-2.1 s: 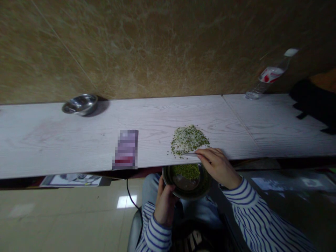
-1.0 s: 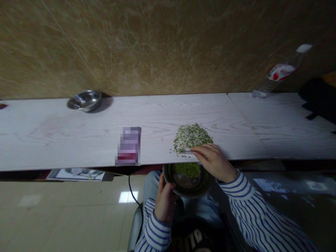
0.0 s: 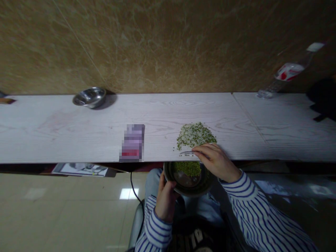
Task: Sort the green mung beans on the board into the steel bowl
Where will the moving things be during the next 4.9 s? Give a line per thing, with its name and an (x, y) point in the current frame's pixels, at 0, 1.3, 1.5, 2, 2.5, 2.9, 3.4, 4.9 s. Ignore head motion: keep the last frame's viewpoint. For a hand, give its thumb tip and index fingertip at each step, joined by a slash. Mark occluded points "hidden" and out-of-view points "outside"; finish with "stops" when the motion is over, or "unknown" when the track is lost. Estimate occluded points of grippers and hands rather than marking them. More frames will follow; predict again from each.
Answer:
steel bowl with green mung beans: (187, 178) (182, 177) (179, 176) (181, 177) stops
small flat scraper card: (188, 152) (182, 148) (177, 150) (186, 150) (190, 143) (181, 133) (185, 141) (189, 147)
left hand: (175, 180)/(171, 166) (171, 179)/(166, 166) (168, 179)/(163, 165) (169, 180)/(164, 166) stops
right hand: (196, 152)/(191, 151) (188, 151)/(184, 146) (184, 153)/(179, 149) (190, 155)/(186, 150) (195, 145)/(191, 140) (186, 135)/(181, 134) (191, 142)/(184, 144) (196, 150)/(190, 148)

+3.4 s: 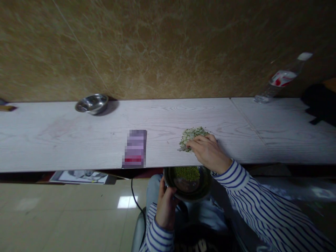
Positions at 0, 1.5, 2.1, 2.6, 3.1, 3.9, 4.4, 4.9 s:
small flat scraper card: (188, 146) (192, 152) (191, 157) (193, 160) (193, 163) (191, 161) (189, 158) (188, 158)
right hand: (194, 147)/(187, 148) (199, 155)/(193, 153) (198, 160)/(192, 157) (202, 163)/(196, 160) (204, 166)/(197, 163) (201, 163)/(193, 160) (197, 161)/(191, 157) (195, 160)/(189, 156)

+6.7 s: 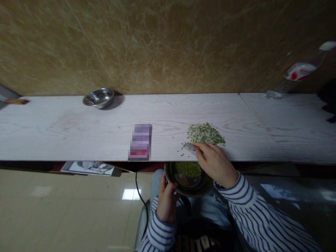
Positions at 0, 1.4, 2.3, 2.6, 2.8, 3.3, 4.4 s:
small flat scraper card: (190, 148) (190, 142) (189, 140) (185, 140) (186, 140) (187, 139) (189, 144)
right hand: (198, 150)/(193, 144) (196, 145)/(192, 140) (194, 141)/(190, 136) (191, 142)/(186, 137) (192, 142)/(188, 137) (193, 141)/(188, 136) (195, 146)/(191, 141)

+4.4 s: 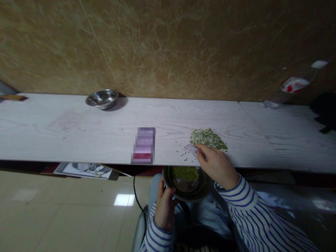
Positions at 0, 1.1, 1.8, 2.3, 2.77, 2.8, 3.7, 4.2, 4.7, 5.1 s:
steel bowl with green mung beans: (186, 183) (187, 183) (187, 183) (185, 182) (181, 180) (182, 181) (181, 182) (173, 181) (190, 184) (202, 184)
small flat scraper card: (193, 149) (196, 147) (195, 149) (186, 143) (184, 160) (184, 160) (179, 146) (170, 165) (210, 155) (205, 154)
left hand: (173, 186)/(167, 172) (174, 185)/(167, 172) (174, 186)/(167, 172) (173, 185)/(166, 171) (169, 184)/(163, 170) (170, 184)/(163, 170) (168, 186)/(161, 171) (160, 188)/(155, 173) (176, 187)/(169, 173) (190, 184)/(182, 171)
right hand: (199, 151)/(194, 146) (203, 149)/(198, 143) (202, 151)/(197, 145) (192, 146)/(187, 141) (193, 159)/(185, 159) (194, 159)/(186, 158) (185, 149)/(180, 144) (179, 164)/(171, 164) (217, 159)/(210, 152) (214, 155)/(205, 151)

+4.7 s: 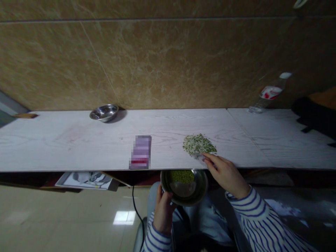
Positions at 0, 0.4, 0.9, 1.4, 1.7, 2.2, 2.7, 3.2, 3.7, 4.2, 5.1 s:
steel bowl with green mung beans: (184, 186) (195, 186) (202, 184) (204, 184) (205, 185) (206, 185) (207, 185) stops
small flat scraper card: (200, 157) (196, 156) (198, 146) (203, 138) (201, 141) (205, 145) (213, 150) (217, 157) (219, 161) (218, 163) (222, 162)
left hand: (170, 189)/(165, 177) (184, 186)/(177, 175) (189, 181)/(182, 171) (191, 183)/(184, 172) (192, 184)/(185, 174) (193, 185)/(186, 174) (193, 186)/(188, 174) (194, 188)/(188, 175) (193, 187)/(188, 174) (194, 188)/(186, 174) (195, 189)/(189, 175)
right hand: (205, 161)/(200, 155) (203, 157)/(196, 154) (205, 146)/(197, 144) (210, 140)/(203, 137) (208, 144)/(200, 142) (213, 149)/(205, 145) (222, 155)/(213, 150) (227, 162)/(218, 157) (228, 166)/(220, 160) (227, 167)/(218, 162) (232, 167)/(224, 161)

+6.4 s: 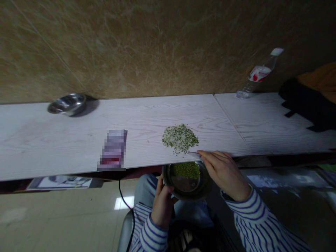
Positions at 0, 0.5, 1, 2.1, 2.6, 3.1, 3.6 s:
steel bowl with green mung beans: (186, 180) (186, 180) (184, 180) (179, 181) stops
small flat scraper card: (195, 154) (193, 154) (191, 151) (187, 151) (182, 151) stops
left hand: (172, 185)/(167, 170) (172, 185)/(168, 170) (170, 185)/(166, 171) (165, 185)/(161, 171) stops
right hand: (204, 159)/(196, 153) (201, 158)/(194, 152) (199, 156)/(191, 150) (195, 155)/(187, 150) (191, 154)/(183, 149) (189, 154)/(180, 150) (191, 157)/(183, 153)

